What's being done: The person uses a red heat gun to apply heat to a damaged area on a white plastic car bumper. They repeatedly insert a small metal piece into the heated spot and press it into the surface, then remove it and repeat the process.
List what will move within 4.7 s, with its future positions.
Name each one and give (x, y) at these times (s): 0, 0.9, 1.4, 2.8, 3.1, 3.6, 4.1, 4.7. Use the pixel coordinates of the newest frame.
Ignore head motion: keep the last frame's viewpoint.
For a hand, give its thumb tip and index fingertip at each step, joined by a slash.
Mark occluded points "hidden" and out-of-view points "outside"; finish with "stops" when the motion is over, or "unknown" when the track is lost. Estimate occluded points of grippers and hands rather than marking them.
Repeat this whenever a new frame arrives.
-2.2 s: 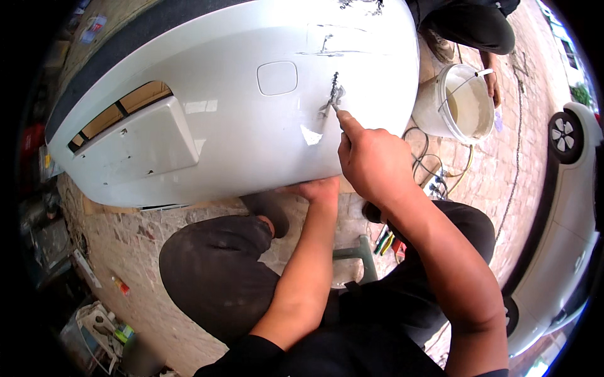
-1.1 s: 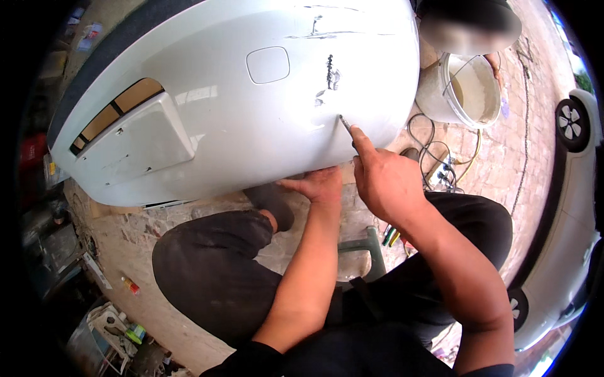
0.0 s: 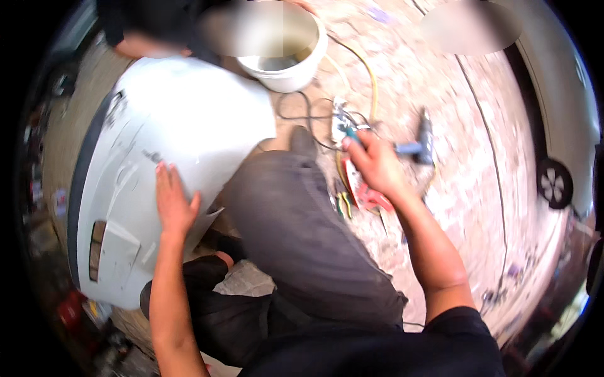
red heat gun (hot stapler): (374, 199) (370, 184) (412, 135) (189, 142) (188, 143) (189, 143) (184, 146) (181, 144)
left hand: (194, 193)/(170, 166) (209, 244)/(203, 224) (187, 218)/(182, 198) (205, 242)/(199, 218) stops
right hand: (345, 143)/(353, 150) (371, 205)/(379, 187) (406, 167)/(418, 142) (195, 138)/(192, 125) (193, 140)/(189, 126) (195, 140)/(189, 126) (190, 140)/(184, 126) (190, 137)/(184, 124)

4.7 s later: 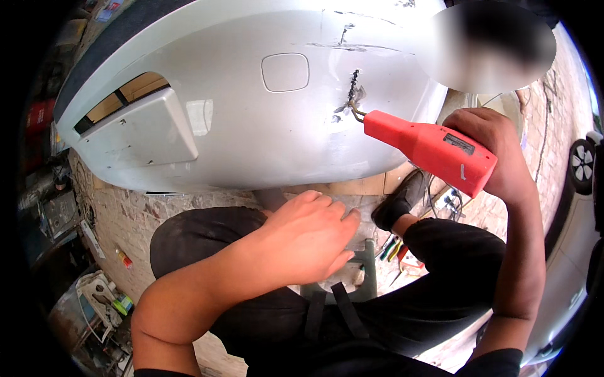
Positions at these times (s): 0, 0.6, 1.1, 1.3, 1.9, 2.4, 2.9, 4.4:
red heat gun (hot stapler): (434, 149) (433, 145) (434, 140) (436, 138) (435, 134) (436, 130) (434, 123) (434, 105)
right hand: (448, 156)/(454, 136) (445, 153)/(451, 135) (447, 150)/(450, 129) (451, 148)/(452, 130) (452, 144)/(449, 121) (451, 141)/(449, 118) (451, 136)/(445, 105) (456, 124)/(438, 81)

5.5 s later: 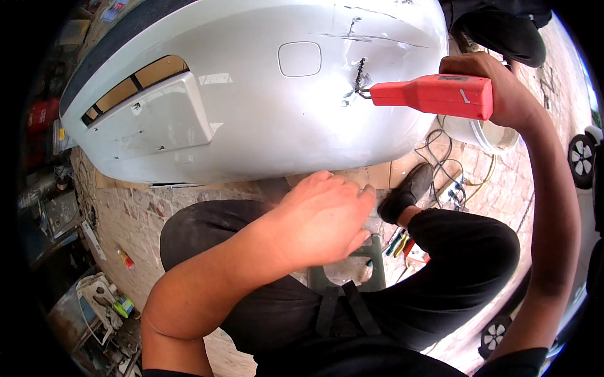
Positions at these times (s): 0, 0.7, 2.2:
left hand: (358, 234)/(363, 194) (324, 134)/(341, 99) (340, 137)/(320, 134)
right hand: (452, 112)/(440, 82) (451, 116)/(442, 95) (451, 112)/(436, 82)

